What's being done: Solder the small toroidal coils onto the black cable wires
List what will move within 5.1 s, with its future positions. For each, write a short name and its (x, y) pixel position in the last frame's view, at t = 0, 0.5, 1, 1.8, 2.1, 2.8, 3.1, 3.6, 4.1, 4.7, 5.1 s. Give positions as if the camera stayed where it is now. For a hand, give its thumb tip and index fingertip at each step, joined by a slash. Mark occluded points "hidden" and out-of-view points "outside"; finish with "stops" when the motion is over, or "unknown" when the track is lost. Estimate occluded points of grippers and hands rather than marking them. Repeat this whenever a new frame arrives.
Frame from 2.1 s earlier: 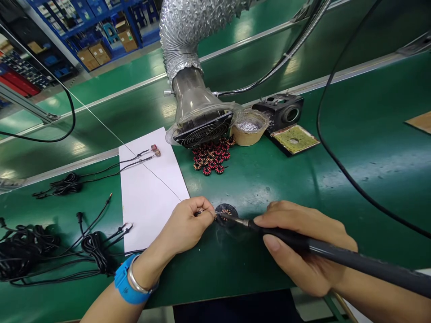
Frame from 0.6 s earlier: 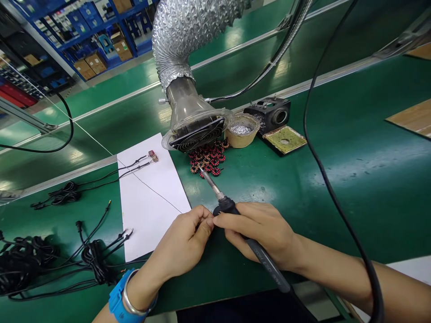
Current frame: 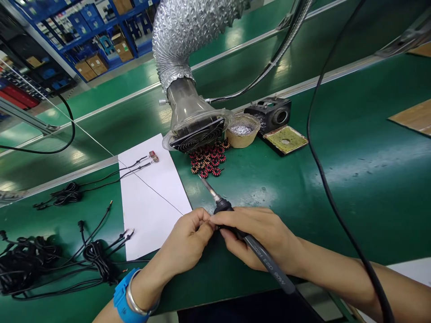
black soldering iron: (251, 240) (266, 243) (357, 252) (340, 256) (347, 261) (341, 262) (352, 265) (340, 260) (347, 261) (348, 260) (303, 240)
black cable with stripped wire ends: (136, 261) (141, 260) (147, 260) (149, 258) (150, 258) (151, 257) (151, 257) (152, 256) (153, 256) (153, 256) (150, 257)
right hand: (230, 227)/(212, 221) (242, 222)/(224, 221) (294, 240)/(276, 226) (287, 248)/(271, 237) (293, 252)/(276, 240) (292, 254)/(275, 242) (301, 256)/(282, 242) (289, 253)/(272, 238) (294, 251)/(278, 238) (295, 249)/(278, 236) (262, 216)/(250, 207)

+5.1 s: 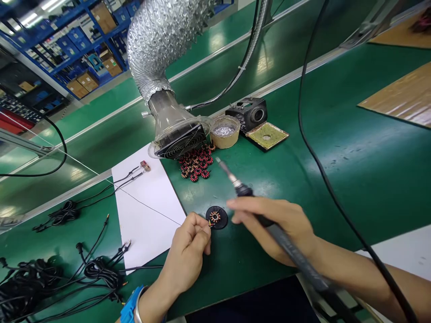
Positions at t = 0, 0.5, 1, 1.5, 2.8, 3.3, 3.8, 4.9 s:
black soldering iron: (277, 233) (236, 248) (239, 245) (281, 250) (295, 248) (297, 248) (300, 250) (314, 251)
right hand: (244, 215)/(229, 207) (219, 229)/(206, 234) (220, 230)/(208, 235) (249, 226)/(234, 210) (257, 241)/(242, 233) (259, 242)/(243, 232) (261, 244)/(245, 234) (270, 246)/(252, 233)

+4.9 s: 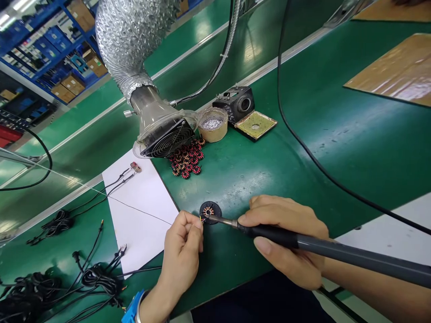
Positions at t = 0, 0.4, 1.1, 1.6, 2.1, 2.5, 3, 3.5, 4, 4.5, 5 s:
black soldering iron: (302, 242) (301, 238) (290, 247) (291, 246) (297, 249) (298, 249) (275, 230) (232, 224) (229, 229) (222, 230) (225, 235)
small copper-wound toroidal coil: (209, 212) (209, 212) (208, 213) (208, 213) (208, 214) (208, 213) (208, 213) (203, 219) hidden hidden hidden
left hand: (199, 219)/(199, 231) (198, 217)/(197, 227) (196, 220)/(199, 230) (198, 222)/(201, 230) (199, 224)/(201, 231) (198, 222)/(200, 229) (196, 221)/(200, 229) (198, 218)/(201, 229) (200, 225)/(199, 223) (199, 233)/(200, 228) (200, 231)/(206, 233)
right hand: (259, 240)/(241, 229) (255, 232)/(237, 212) (252, 232)/(229, 218) (258, 243)/(238, 230) (261, 247)/(241, 230) (262, 245)/(242, 229) (235, 213)/(219, 212) (212, 216)/(198, 219) (209, 223)/(196, 227) (206, 229)/(188, 230) (208, 223)/(194, 230)

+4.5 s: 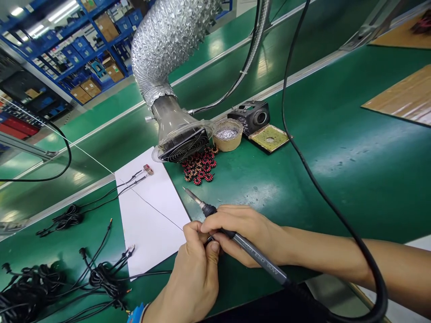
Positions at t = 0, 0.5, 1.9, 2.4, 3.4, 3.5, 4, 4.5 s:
black soldering iron: (238, 239) (242, 243) (250, 241) (251, 239) (255, 251) (254, 246) (321, 224) (313, 221)
black cable with stripped wire ends: (150, 273) (150, 276) (146, 280) (144, 279) (146, 276) (147, 275) (153, 271) (156, 267)
left hand: (212, 239)/(213, 235) (212, 237)/(218, 241) (219, 225)/(222, 239) (213, 223)/(217, 235) (225, 226)/(223, 240) (224, 223)/(222, 237) (220, 215)/(220, 224) (223, 214)/(222, 225)
right hand: (220, 235)/(204, 235) (223, 230)/(210, 235) (230, 228)/(218, 229) (230, 226)/(219, 227) (236, 233)/(218, 237) (234, 230)/(217, 229) (276, 218)/(259, 207) (271, 218)/(264, 215)

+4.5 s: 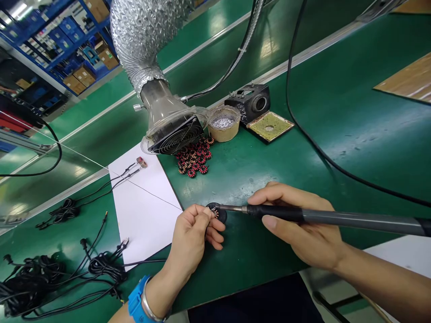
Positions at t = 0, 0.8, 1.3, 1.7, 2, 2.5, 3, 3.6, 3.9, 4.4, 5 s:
black soldering iron: (306, 216) (305, 228) (314, 231) (318, 215) (304, 139) (263, 200) (242, 225) (230, 204) (228, 209) (227, 223) (225, 218)
black cable with stripped wire ends: (145, 261) (146, 260) (146, 259) (144, 263) (138, 269) (139, 272) (141, 270) (127, 272) (125, 274) (129, 270) (132, 267)
left hand: (215, 208)/(214, 218) (216, 206)/(214, 219) (216, 206)/(214, 220) (212, 207)/(212, 221) (210, 209)/(211, 223) (214, 226)/(207, 214) (210, 227)/(209, 213) (196, 224)/(199, 225) (192, 225)/(200, 224) (196, 230)/(204, 228) (200, 230)/(209, 232)
right hand: (263, 212)/(255, 209) (263, 223)/(250, 216) (270, 226)/(256, 217) (270, 206)/(258, 197) (265, 132)/(250, 116) (233, 191)/(227, 189) (221, 218)/(216, 220) (215, 220)/(203, 202) (205, 211)/(199, 207) (207, 221)/(196, 222) (205, 222)/(194, 216)

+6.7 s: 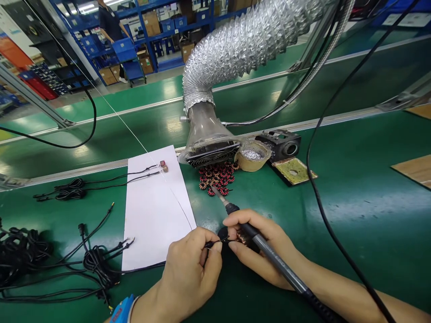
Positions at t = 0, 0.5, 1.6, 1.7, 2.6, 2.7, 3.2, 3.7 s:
black soldering iron: (260, 241) (263, 250) (266, 251) (265, 250) (261, 241) (262, 242) (260, 244) (258, 243)
right hand: (234, 244)/(225, 227) (234, 245)/(225, 234) (235, 244)/(228, 233) (236, 241)/(227, 232) (238, 243)/(226, 227) (237, 242)/(228, 227) (237, 250)/(225, 229) (237, 255)/(223, 227)

